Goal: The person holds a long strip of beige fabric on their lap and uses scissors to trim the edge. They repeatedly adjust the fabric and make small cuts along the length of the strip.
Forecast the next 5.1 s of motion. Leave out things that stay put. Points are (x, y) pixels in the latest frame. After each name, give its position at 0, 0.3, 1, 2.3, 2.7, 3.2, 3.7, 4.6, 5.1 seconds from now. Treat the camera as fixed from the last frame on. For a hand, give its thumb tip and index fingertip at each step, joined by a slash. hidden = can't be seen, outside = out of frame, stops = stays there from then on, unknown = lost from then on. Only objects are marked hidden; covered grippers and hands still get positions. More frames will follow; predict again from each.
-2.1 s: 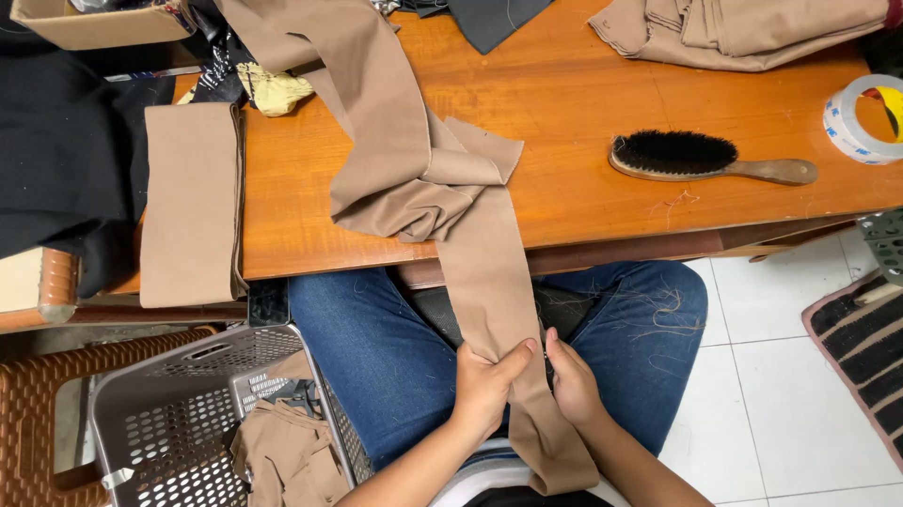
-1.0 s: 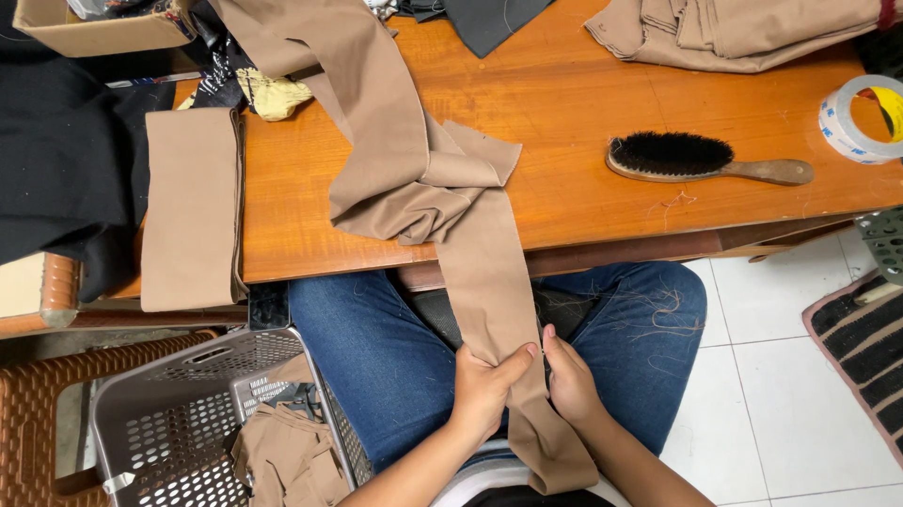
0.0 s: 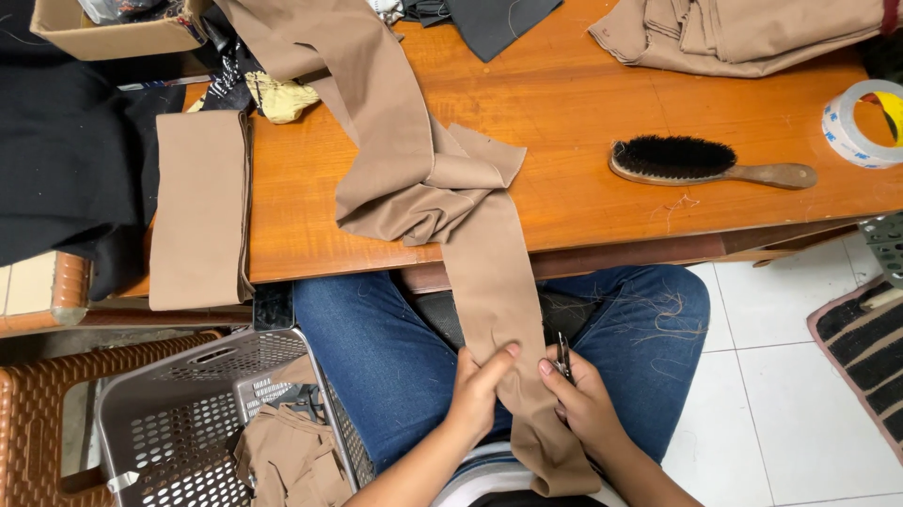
small black scissors: (563, 361) (562, 367) (565, 391) (562, 394) (561, 392) stops
left hand: (515, 348)/(511, 328) (521, 338)/(518, 312) (548, 361)/(542, 346) stops
right hand: (541, 364)/(539, 373) (541, 380)/(548, 391) (572, 368)/(551, 391) (565, 364)/(550, 401) (564, 362)/(552, 399) (565, 360)/(552, 402) (563, 361)/(551, 398) stops

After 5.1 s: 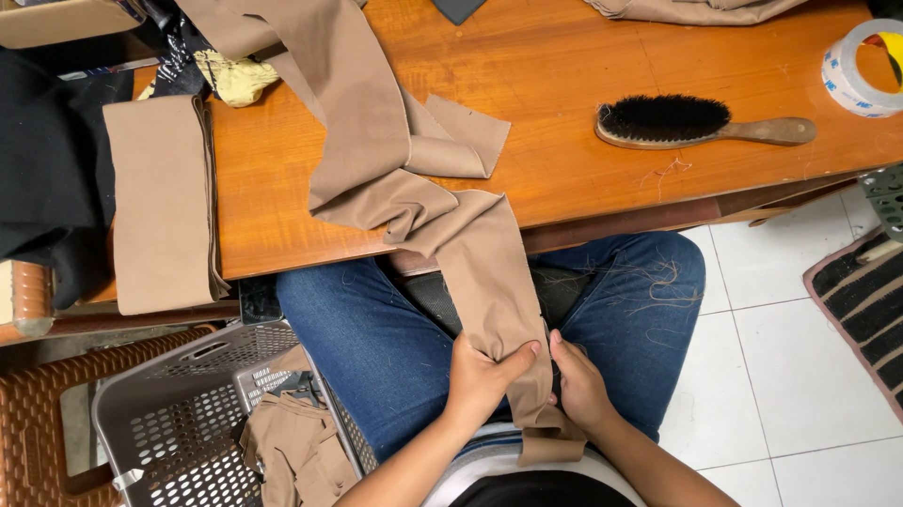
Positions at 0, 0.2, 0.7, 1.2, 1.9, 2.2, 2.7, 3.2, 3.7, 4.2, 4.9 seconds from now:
small black scissors: (553, 365) (553, 364) (551, 364) (555, 363) (551, 357) (550, 355) (548, 353) (549, 349) (549, 344) (547, 341) (546, 334)
left hand: (536, 344)/(528, 334) (537, 345)/(533, 335) (536, 344)/(529, 334) (537, 347)/(530, 337) (536, 348)/(531, 333) (538, 349)/(530, 332) (537, 347)/(531, 331) (536, 348)/(530, 331) (538, 348)/(526, 325) (538, 348)/(536, 329) (534, 349)/(510, 317)
right hand: (557, 337)/(546, 373) (555, 334)/(534, 357) (551, 330)/(532, 364) (558, 343)/(540, 345) (551, 324)/(523, 339) (551, 322)/(519, 326) (549, 320)/(514, 319) (550, 322)/(524, 324) (547, 310)/(520, 316) stops

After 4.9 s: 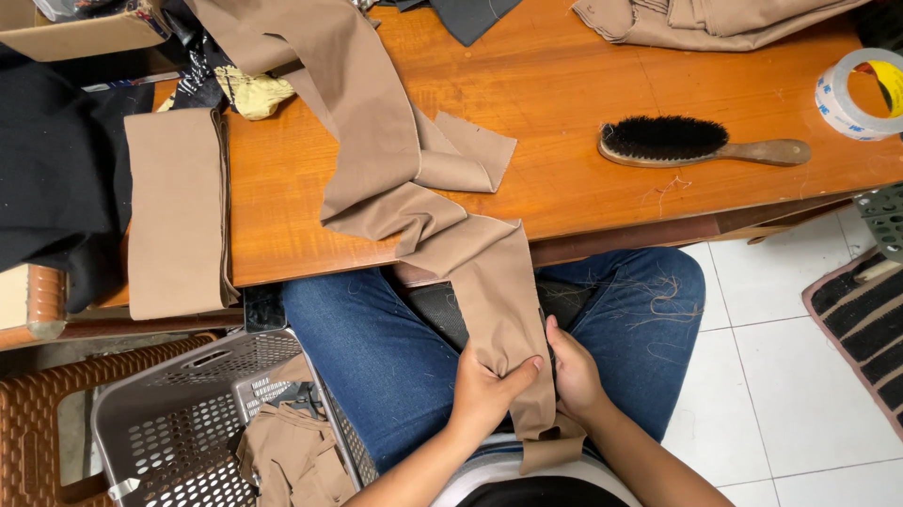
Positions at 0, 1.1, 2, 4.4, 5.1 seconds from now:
long beige fabric strip: (436, 228) (435, 229) (435, 228) (328, 45) (332, 26)
left hand: (537, 361)/(514, 328) (539, 370)/(516, 336) (540, 370)/(517, 335) outside (428, 101)/(427, 95)

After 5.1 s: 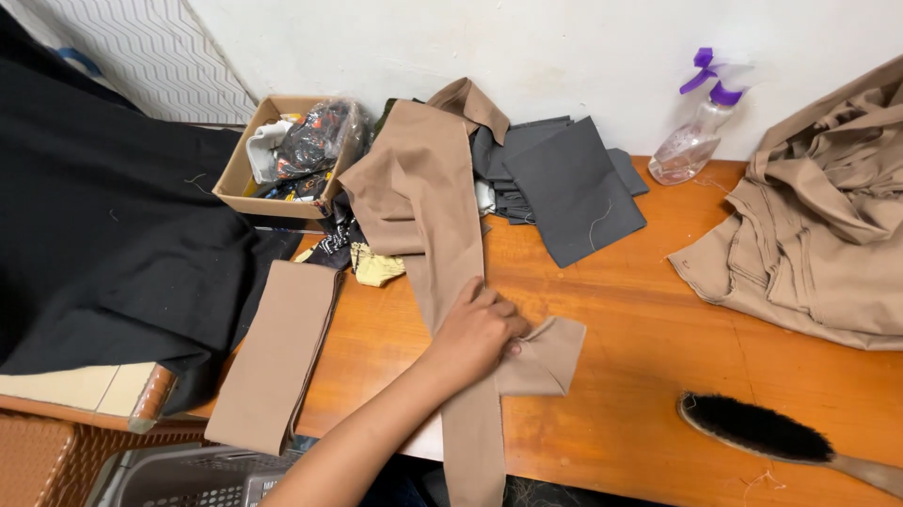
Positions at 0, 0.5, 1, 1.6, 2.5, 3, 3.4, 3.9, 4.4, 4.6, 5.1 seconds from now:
long beige fabric strip: (454, 261) (454, 256) (480, 360) (443, 436) (460, 445) outside outside outside outside stops
left hand: (520, 339)/(520, 332) (523, 292)/(519, 261) outside outside outside outside outside outside outside outside outside

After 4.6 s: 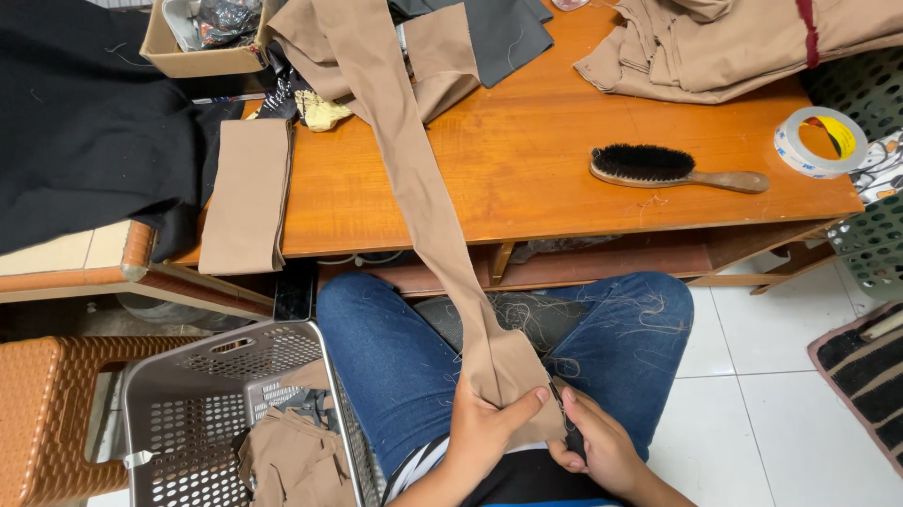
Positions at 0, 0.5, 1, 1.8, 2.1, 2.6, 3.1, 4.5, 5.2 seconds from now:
left hand: (545, 389)/(517, 346) (543, 382)/(515, 341) (541, 381)/(512, 342) (542, 383)/(515, 348) (532, 374)/(511, 342) (533, 378)/(511, 350) stops
right hand: (568, 391)/(524, 394) (565, 389)/(527, 407) (560, 386)/(524, 398) (557, 385)/(539, 412) (559, 385)/(533, 410) stops

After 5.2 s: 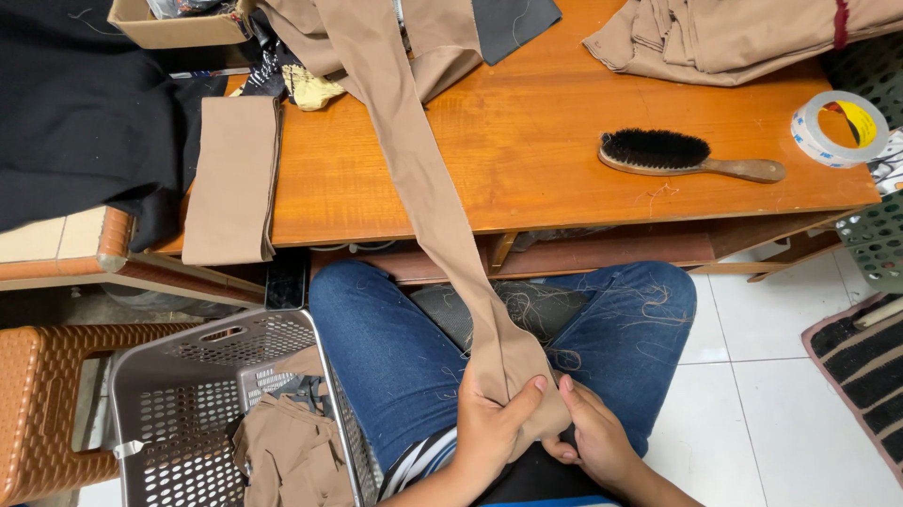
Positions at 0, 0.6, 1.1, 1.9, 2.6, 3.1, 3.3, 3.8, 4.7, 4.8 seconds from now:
right hand: (563, 376)/(534, 403) (564, 377)/(539, 403) (559, 375)/(549, 408) (560, 378)/(548, 410) (558, 377)/(547, 415) (558, 378)/(549, 416) (558, 378)/(546, 412) (559, 377)/(550, 411) stops

